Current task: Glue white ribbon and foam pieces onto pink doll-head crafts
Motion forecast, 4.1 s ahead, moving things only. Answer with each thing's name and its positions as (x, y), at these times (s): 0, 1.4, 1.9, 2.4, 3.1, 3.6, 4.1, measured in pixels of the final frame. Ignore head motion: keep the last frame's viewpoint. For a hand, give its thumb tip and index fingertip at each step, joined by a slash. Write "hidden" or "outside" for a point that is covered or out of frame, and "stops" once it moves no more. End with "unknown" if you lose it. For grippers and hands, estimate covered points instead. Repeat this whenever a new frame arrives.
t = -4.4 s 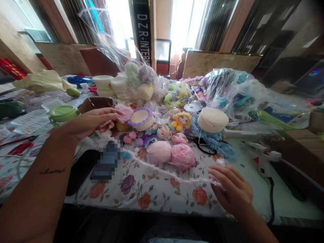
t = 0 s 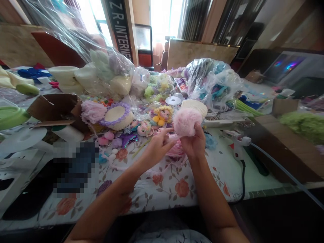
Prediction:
fluffy pale pink yarn ball: (187, 123) (207, 123) (217, 122) (225, 122) (190, 121) (186, 125) (183, 126)
variegated bright pink yarn ball: (176, 149) (176, 149) (176, 149) (176, 149) (176, 149) (161, 155) (159, 157)
left hand: (175, 141)/(175, 132) (74, 128)/(73, 135) unknown
right hand: (196, 121)/(191, 117) (217, 122)/(213, 115) (228, 123)/(224, 116) (224, 123)/(212, 115) (197, 120)/(192, 116) (190, 123)/(186, 119) (184, 125)/(183, 119)

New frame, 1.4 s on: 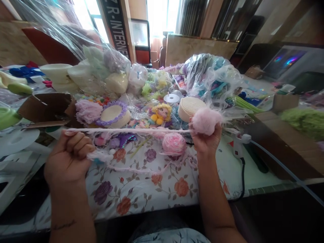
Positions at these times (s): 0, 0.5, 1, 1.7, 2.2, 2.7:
fluffy pale pink yarn ball: (206, 122) (217, 121) (225, 120) (188, 120) (184, 123) (182, 125)
variegated bright pink yarn ball: (174, 144) (174, 144) (174, 144) (174, 144) (159, 156) (157, 158)
right hand: (217, 120)/(212, 113) (228, 121)/(224, 114) (223, 121)/(211, 114) (196, 119)/(190, 114) (189, 122)/(185, 118) (182, 124)/(181, 117)

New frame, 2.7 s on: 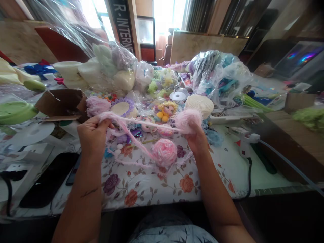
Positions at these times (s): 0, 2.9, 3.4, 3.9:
fluffy pale pink yarn ball: (188, 122) (255, 124) (228, 123) (183, 127)
variegated bright pink yarn ball: (164, 153) (153, 137) stops
right hand: (189, 121)/(188, 114) (270, 130)/(244, 122) (237, 120)/(222, 122) (183, 121)/(180, 126)

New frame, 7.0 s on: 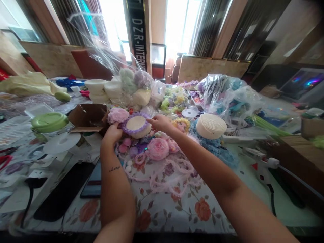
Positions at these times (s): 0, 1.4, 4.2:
cream basket with purple trim: (137, 126) (167, 106) (171, 107)
right hand: (146, 120)/(150, 126) (174, 105)/(172, 104) (220, 135)/(217, 135)

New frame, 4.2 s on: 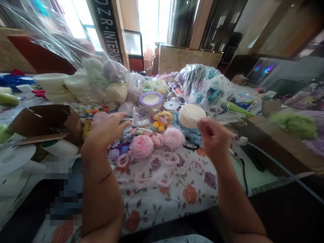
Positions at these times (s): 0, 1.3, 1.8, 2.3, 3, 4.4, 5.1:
fluffy pale pink yarn ball: (173, 138) (173, 138) (169, 149) (172, 149) stops
plain cream woven basket: (191, 115) (191, 115) (191, 115) (191, 115) (190, 109) (191, 101) (189, 108)
thin white flexible strip: hidden (184, 149) (173, 163) (189, 151) (197, 110) (200, 105) (201, 107)
yellow-haired crochet doll: (163, 121) (163, 121) (162, 115) (163, 115) (160, 115) (160, 114) (163, 113)
left hand: (129, 121)/(127, 116) (158, 132)/(160, 133) (167, 124)/(174, 124) (171, 124)/(172, 124) (175, 114)/(178, 115) (179, 116)/(179, 117) (177, 127)/(181, 127)
right hand: (198, 124)/(196, 124) (187, 151)/(187, 151) (178, 155)/(174, 160) (184, 143)/(183, 143) (192, 114)/(198, 105) (194, 110)/(199, 98) (193, 112)/(192, 106)

